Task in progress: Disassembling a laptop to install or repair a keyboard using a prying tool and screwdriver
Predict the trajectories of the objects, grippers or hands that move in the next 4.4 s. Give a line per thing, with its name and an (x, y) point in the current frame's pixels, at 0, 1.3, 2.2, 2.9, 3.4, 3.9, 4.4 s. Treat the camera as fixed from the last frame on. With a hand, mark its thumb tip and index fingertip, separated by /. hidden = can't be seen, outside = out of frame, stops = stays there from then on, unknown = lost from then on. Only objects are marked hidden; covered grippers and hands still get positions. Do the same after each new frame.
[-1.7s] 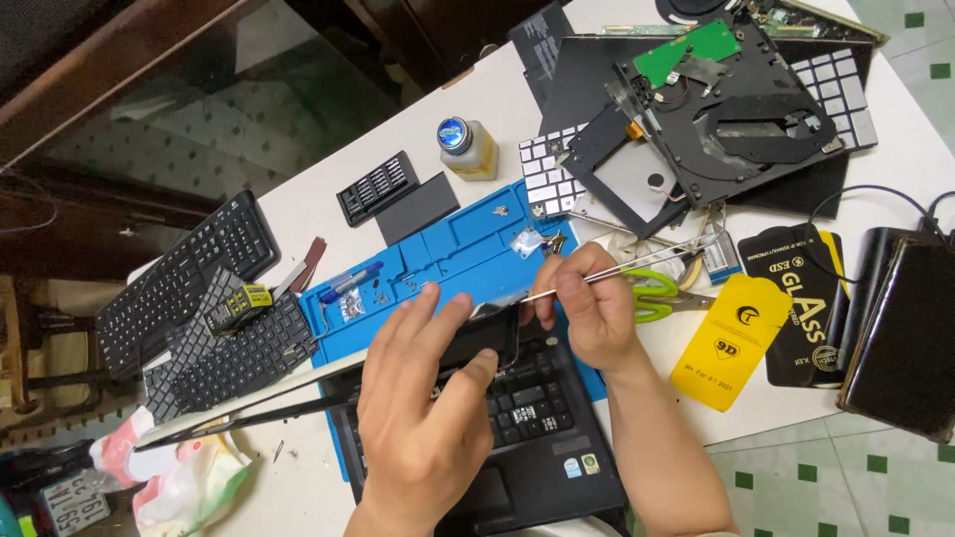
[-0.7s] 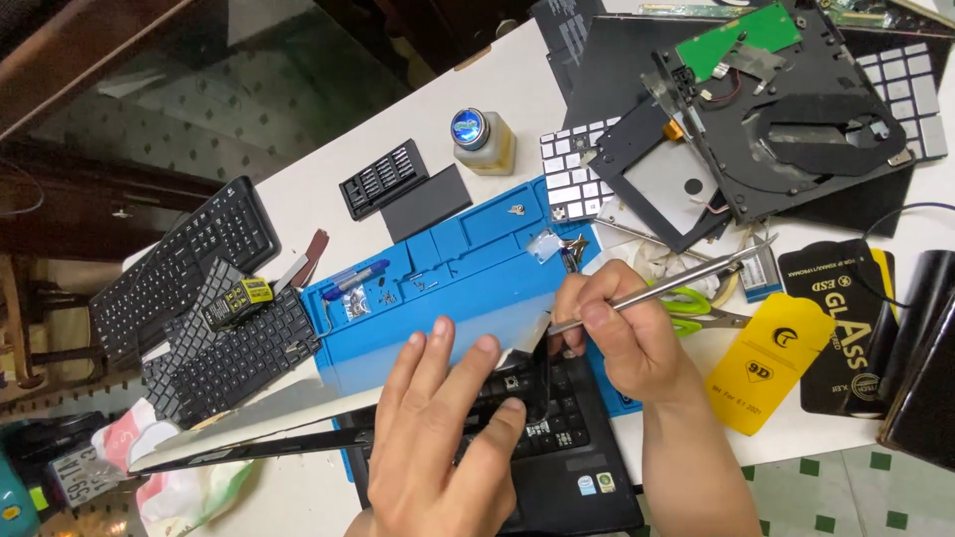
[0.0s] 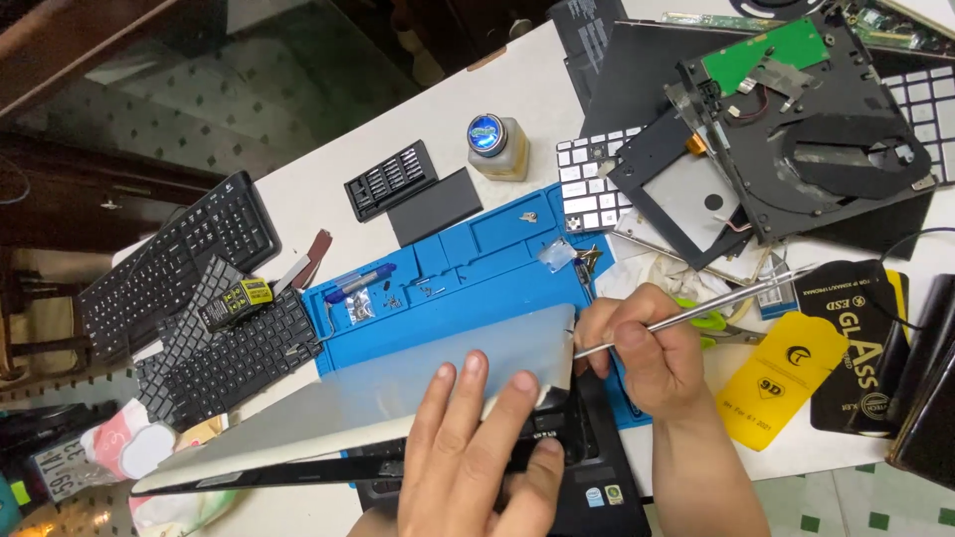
black laptop with silver lid: (448, 425) (426, 434) (466, 454) (501, 502) (507, 526) (453, 535) (391, 510)
long metal tweezers: (683, 315) (688, 320) (693, 321) (692, 316) (683, 304) (717, 312) hidden
left hand: (556, 433)/(539, 459) (548, 459)/(535, 400) (599, 448)/(591, 431) (557, 456)/(593, 421) (539, 411)/(559, 407) (500, 411)/(569, 401) (490, 439)/(553, 396)
right hand: (627, 330)/(616, 342) (617, 346)/(608, 345) (621, 346)/(614, 344) (622, 340)/(610, 341) (618, 341)/(605, 337) (643, 347)/(636, 326) (625, 308)/(639, 290)

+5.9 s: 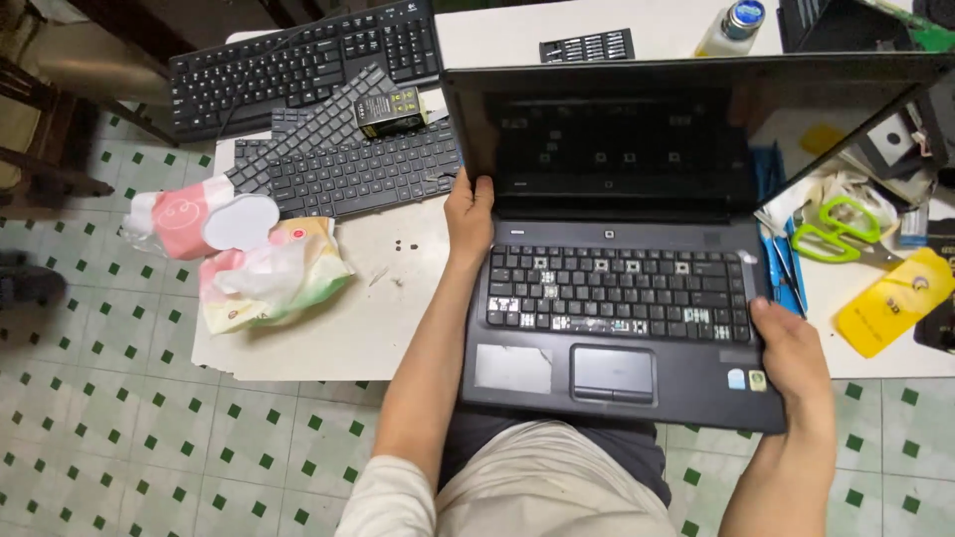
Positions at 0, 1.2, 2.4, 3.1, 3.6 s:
black laptop with silver lid: (619, 239) (691, 320) (654, 299) stops
slim black screwdriver: hidden (464, 246) (464, 246) (465, 232) (390, 224)
left hand: (484, 176)/(483, 153) (600, 199)/(606, 191) (566, 192)/(574, 168) (464, 250)/(455, 251) (377, 245)/(377, 234)

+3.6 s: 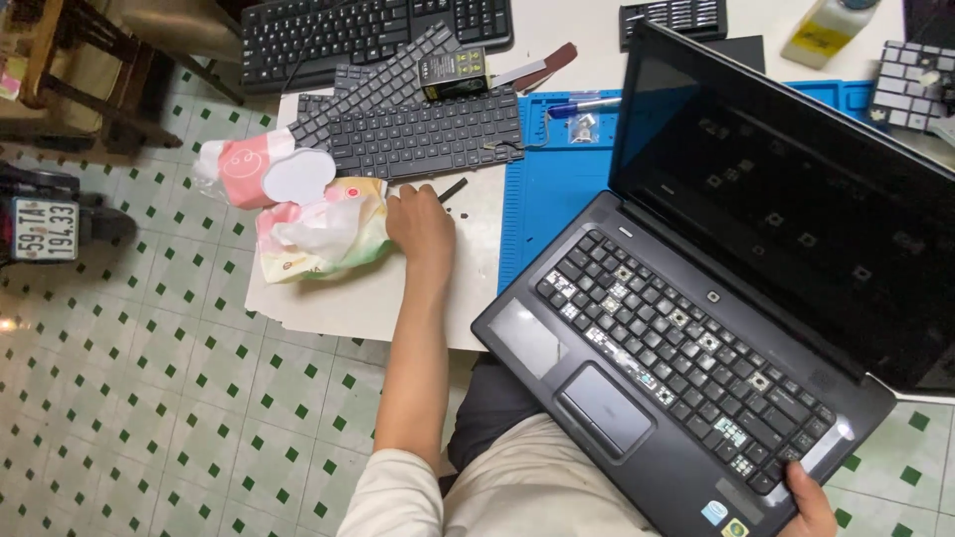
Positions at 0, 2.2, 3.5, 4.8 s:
black laptop with silver lid: (716, 295) (719, 309) outside outside
slim black screwdriver: (445, 195) hidden (473, 190) (473, 190)
left hand: (428, 216)/(430, 205) outside outside outside
right hand: (792, 464)/(764, 443) (775, 501)/(753, 480) outside outside

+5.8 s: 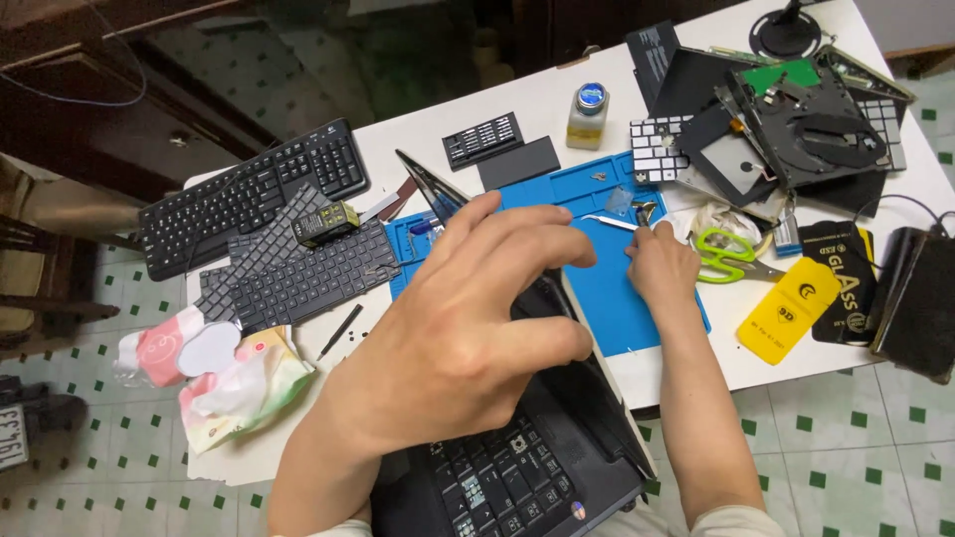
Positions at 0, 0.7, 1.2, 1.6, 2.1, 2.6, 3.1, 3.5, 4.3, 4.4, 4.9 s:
black laptop with silver lid: (530, 410) (520, 414) (531, 437) (519, 440) (513, 436) (509, 438) (513, 439) (515, 441) (522, 443) (519, 445) (511, 438)
long metal tweezers: (624, 225) (641, 234) (839, 461) (820, 517) outside (796, 527) (818, 536) outside outside outside outside
left hand: (510, 315)/(564, 346) (500, 320)/(557, 350) (578, 340)/(576, 347) (584, 345)/(585, 346) (577, 345)/(578, 346) (580, 345)/(582, 345) (587, 350)/(585, 350) (586, 351)/(584, 348) (592, 355)/(589, 356) (596, 353)/(591, 358) (592, 354)/(584, 354)
right hand: (629, 247)/(640, 242) (651, 240)/(650, 235) (823, 447)/(787, 412) (806, 472)/(784, 422) (775, 476)/(765, 431) (697, 416)/(699, 396) (719, 405)/(735, 393) (697, 414)/(715, 407) (700, 432)/(718, 420) (705, 436)/(730, 426) (701, 451)/(725, 449)

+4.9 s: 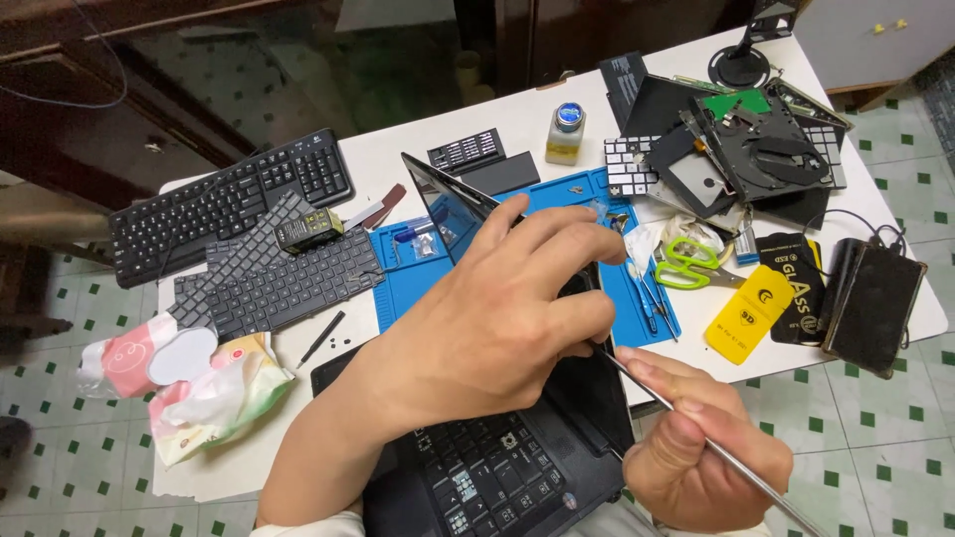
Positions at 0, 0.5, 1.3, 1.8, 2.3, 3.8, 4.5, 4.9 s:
black laptop with silver lid: (513, 406) (517, 407) (518, 410) (523, 393) (561, 311) (547, 400) (527, 397) (517, 398)
long metal tweezers: (716, 446) (739, 446) (734, 470) (648, 279) (580, 281) (602, 299) stops
yellow plastic card: (749, 313) (749, 313) (749, 313) (749, 313) (749, 313) (803, 410) (777, 415) (722, 425)
left hand: (585, 329)/(580, 325) (581, 326)/(585, 323) (574, 320)/(576, 317) (549, 308)/(547, 312) (544, 277)/(532, 318) (572, 304)/(567, 309) (561, 315)/(563, 314) (561, 310)/(562, 309)
right hand: (685, 410)/(706, 408) (685, 398)/(694, 403) (683, 416)/(707, 412) (636, 288)/(638, 293) (587, 293)/(600, 299) (747, 378)/(874, 377) (654, 339)/(629, 360) (653, 356)/(640, 348)

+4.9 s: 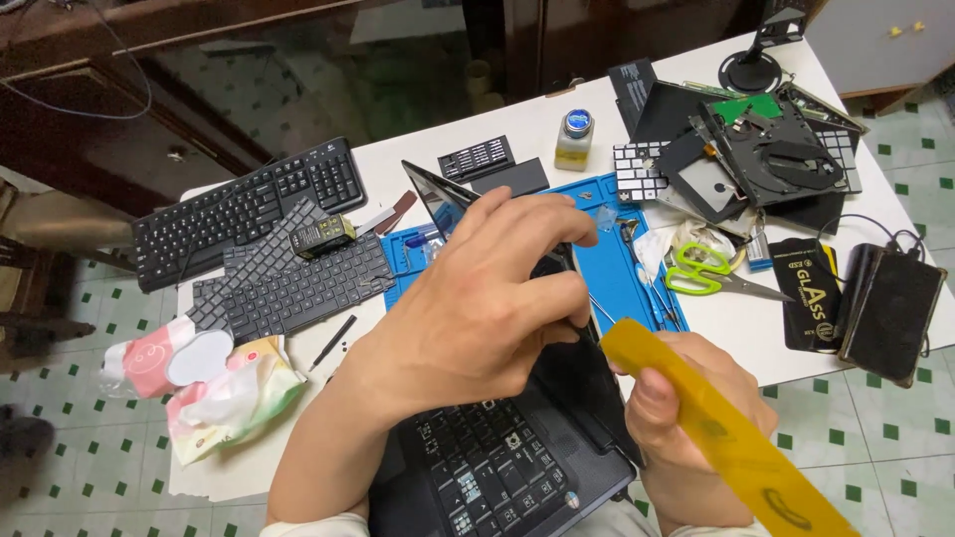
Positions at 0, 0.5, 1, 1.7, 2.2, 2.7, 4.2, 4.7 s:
black laptop with silver lid: (519, 403) (509, 406) (507, 406) (502, 397) (492, 392) (490, 386) (507, 375) (496, 389)
yellow plastic card: (724, 433) (771, 417) (703, 456) (707, 473) (726, 476) (744, 463) (718, 461) (693, 455)
left hand: (563, 317)/(563, 315) (564, 318)/(561, 310) (577, 318)/(577, 313) (557, 314)/(590, 320) (563, 318)/(595, 315) (550, 300)/(578, 298) (553, 281)/(553, 283) (518, 271)/(515, 260)
right hand: (656, 363)/(645, 355) (636, 354)/(650, 354) (648, 372)/(642, 373) (664, 394)/(657, 389) (670, 402)/(668, 401) (641, 365)/(655, 372) (621, 382)/(632, 384) (605, 358)/(610, 371)

